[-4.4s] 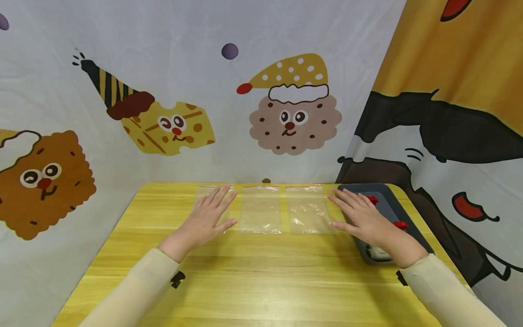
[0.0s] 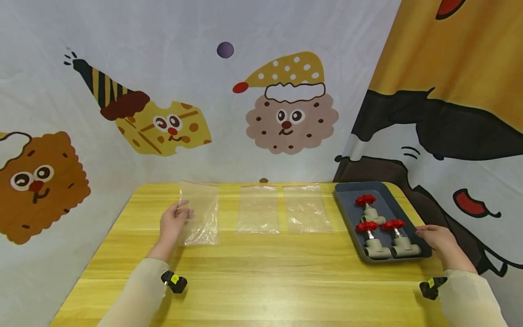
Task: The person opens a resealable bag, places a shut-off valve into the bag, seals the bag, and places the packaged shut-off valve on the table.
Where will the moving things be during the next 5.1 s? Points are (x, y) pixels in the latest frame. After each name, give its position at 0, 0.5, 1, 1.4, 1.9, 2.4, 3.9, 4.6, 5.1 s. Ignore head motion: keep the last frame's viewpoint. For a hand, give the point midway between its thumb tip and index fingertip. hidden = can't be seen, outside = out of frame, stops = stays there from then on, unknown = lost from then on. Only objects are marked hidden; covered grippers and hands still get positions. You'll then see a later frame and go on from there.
clear resealable plastic bag: (199, 214) (198, 209) (205, 208) (216, 212) (232, 218) (243, 223) (247, 227) (249, 232) (250, 231)
left hand: (188, 205) (189, 199) (196, 193) (207, 195) (224, 200) (237, 207) (244, 207) (265, 226) (261, 225)

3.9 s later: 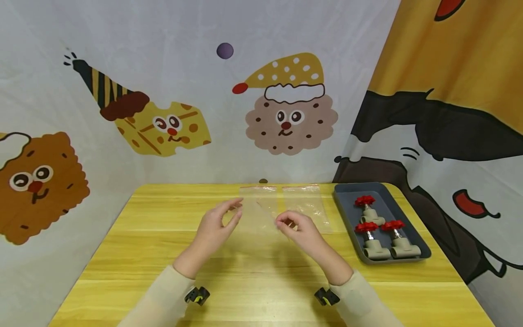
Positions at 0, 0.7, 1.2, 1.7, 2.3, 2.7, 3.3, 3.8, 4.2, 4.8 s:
clear resealable plastic bag: (246, 227) (249, 232) (249, 232) (249, 234) (250, 237) stops
left hand: (243, 207) (264, 227) (260, 225) (256, 225) (262, 229) (260, 233) (248, 236) (253, 215) stops
right hand: (277, 224) (270, 233) (269, 234) (267, 233) (265, 231) (270, 230) (289, 224) (281, 225) (280, 228) (274, 226)

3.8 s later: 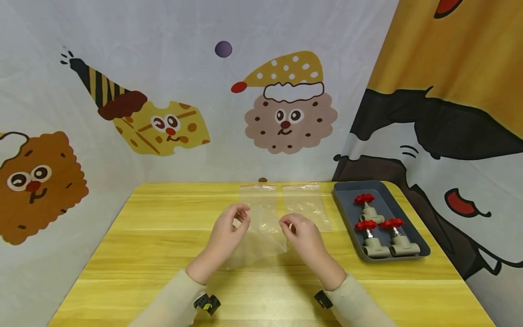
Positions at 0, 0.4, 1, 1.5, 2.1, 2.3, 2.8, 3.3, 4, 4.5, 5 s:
right hand: (281, 224) (280, 228) (274, 226) (269, 232) (269, 233) (268, 235) (267, 237) (300, 225) (363, 222) (376, 231) (374, 231)

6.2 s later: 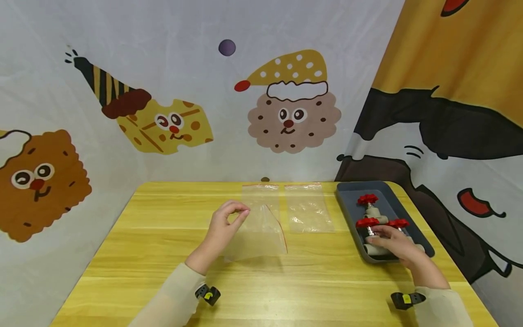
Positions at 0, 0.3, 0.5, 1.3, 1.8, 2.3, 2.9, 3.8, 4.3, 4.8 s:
shut-off valve with red handwheel: (373, 237) (373, 233) (374, 229) (366, 219) (361, 217) (348, 216) (328, 218) (298, 218) (294, 222) (289, 229)
right hand: (373, 234) (375, 229) (375, 224) (370, 219) (365, 215) (357, 217) (333, 220) (303, 226) (299, 230) (294, 235)

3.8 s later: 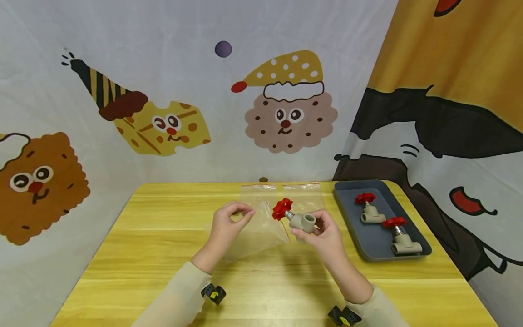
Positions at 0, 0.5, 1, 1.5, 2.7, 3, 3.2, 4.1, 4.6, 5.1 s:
shut-off valve with red handwheel: (294, 218) (290, 221) (285, 228) (283, 228) (277, 226) (272, 226) (269, 228) (262, 229) stops
left hand: (255, 212) (254, 211) (254, 210) (259, 216) (267, 217) (268, 213) (269, 212) (271, 215) (268, 213) (258, 207)
right hand: (301, 225) (297, 229) (291, 235) (289, 228) (283, 224) (277, 225) (274, 226) (265, 233) (263, 232) (270, 233)

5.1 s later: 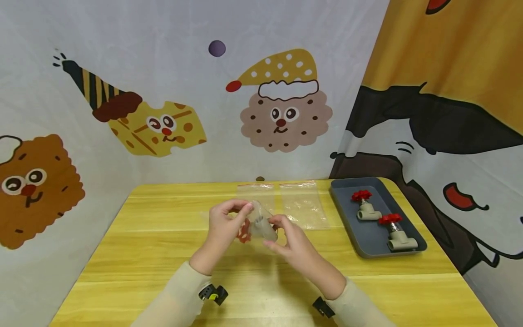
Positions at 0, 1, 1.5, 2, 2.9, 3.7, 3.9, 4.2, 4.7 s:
clear resealable plastic bag: (245, 228) (251, 228) (253, 231) stops
shut-off valve with red handwheel: (257, 229) (260, 227) (261, 232) (260, 238) stops
right hand: (266, 231) (287, 232) (292, 225) (292, 225) (291, 223) (261, 215) stops

